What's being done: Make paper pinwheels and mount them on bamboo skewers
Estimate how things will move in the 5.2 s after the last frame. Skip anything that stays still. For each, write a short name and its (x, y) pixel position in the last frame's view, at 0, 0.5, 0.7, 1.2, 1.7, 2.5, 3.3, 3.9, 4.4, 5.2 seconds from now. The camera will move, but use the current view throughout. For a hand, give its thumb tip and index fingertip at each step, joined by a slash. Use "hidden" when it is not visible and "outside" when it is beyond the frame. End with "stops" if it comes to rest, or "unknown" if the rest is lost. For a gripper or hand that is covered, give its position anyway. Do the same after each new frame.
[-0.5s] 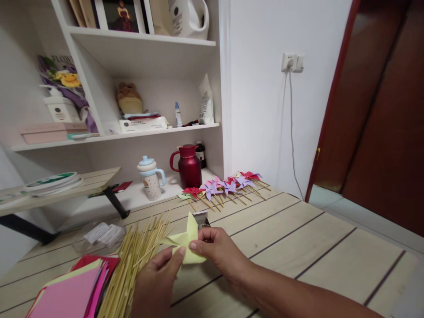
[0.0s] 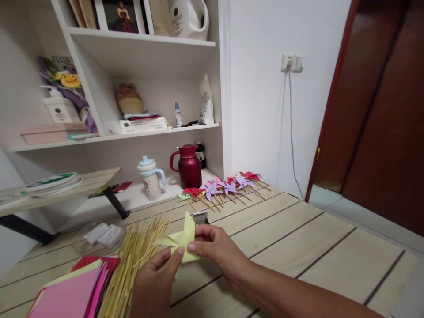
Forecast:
yellow paper pinwheel: (185, 243) (187, 244) (188, 244) (189, 243) (189, 237) (190, 238) (189, 241) (176, 237) (176, 240) (176, 236)
right hand: (189, 251)/(188, 239) (188, 249)/(189, 245) (188, 249)/(192, 246) (189, 247)/(190, 245) (190, 238)/(191, 238) (191, 242)/(191, 239) (188, 245)/(189, 244) (210, 208)/(201, 214) (228, 193)/(222, 197) (192, 238)/(190, 235)

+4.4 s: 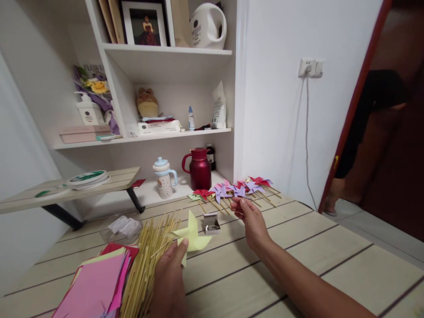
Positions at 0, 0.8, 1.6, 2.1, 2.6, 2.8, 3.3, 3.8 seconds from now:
left hand: (187, 241)/(189, 242) (197, 244)/(194, 242) (175, 261)/(183, 242) (179, 262)/(188, 243) (182, 264)/(192, 244) (182, 266)/(193, 244) (182, 263)/(190, 244) (195, 263)/(197, 249)
right hand: (240, 198)/(234, 200) (207, 236)/(204, 234) (199, 250)/(199, 244) (199, 249)/(201, 250) (202, 246)/(204, 255) (202, 247)/(205, 257) (212, 235)/(208, 238) (203, 246)/(206, 246)

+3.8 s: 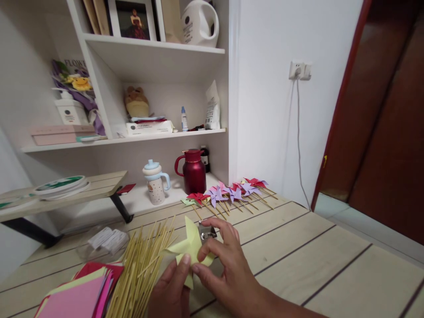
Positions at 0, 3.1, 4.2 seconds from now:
yellow paper pinwheel: (191, 248) (199, 251) (200, 252)
left hand: (189, 282)/(191, 264) (198, 257)/(198, 260) (204, 252)/(198, 266)
right hand: (199, 262)/(201, 262) (206, 255)/(208, 260) (205, 253)/(209, 260)

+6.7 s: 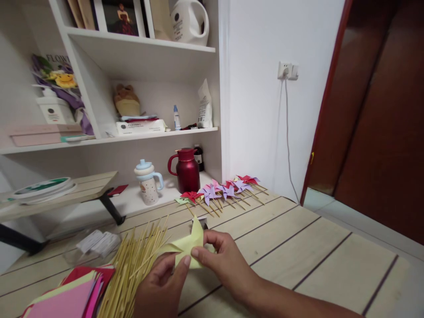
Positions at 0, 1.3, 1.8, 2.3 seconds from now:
yellow paper pinwheel: (190, 246) (183, 246) (110, 240) hidden
left hand: (191, 255)/(187, 257) (179, 252)/(183, 256) (116, 256)/(109, 252) unknown
right hand: (194, 253)/(194, 254) (196, 241)/(196, 242) (205, 232)/(198, 235) (186, 276)/(175, 282)

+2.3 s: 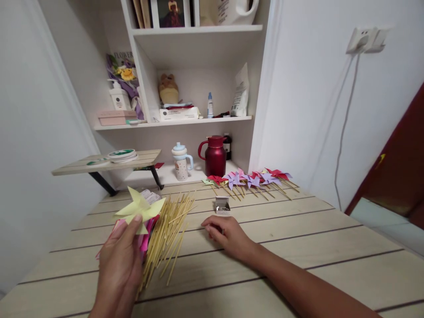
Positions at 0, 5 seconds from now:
right hand: (209, 228)/(201, 230) (223, 198)/(225, 202)

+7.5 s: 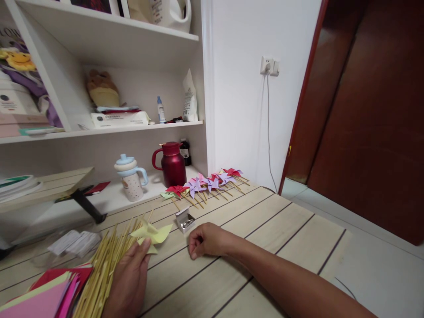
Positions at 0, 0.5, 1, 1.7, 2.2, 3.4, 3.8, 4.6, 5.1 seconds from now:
yellow paper pinwheel: (151, 235) (152, 235) (152, 235) (152, 235) (151, 235) (157, 231) (151, 230) (168, 232) (171, 231)
left hand: (150, 239)/(150, 236) (150, 239)/(149, 236) (151, 238)/(149, 238) (151, 239)/(149, 238) (152, 239)/(150, 235) (155, 238)/(154, 238) (151, 238)/(150, 237) (171, 243)/(168, 239) (170, 242)/(170, 239)
right hand: (192, 262)/(191, 256) (192, 257)/(189, 255) (191, 253)/(187, 253) (197, 265)/(194, 254) (195, 260)/(193, 257) (176, 246)/(174, 247) (165, 237)/(165, 237) (172, 249)/(173, 248) (174, 245)/(174, 247)

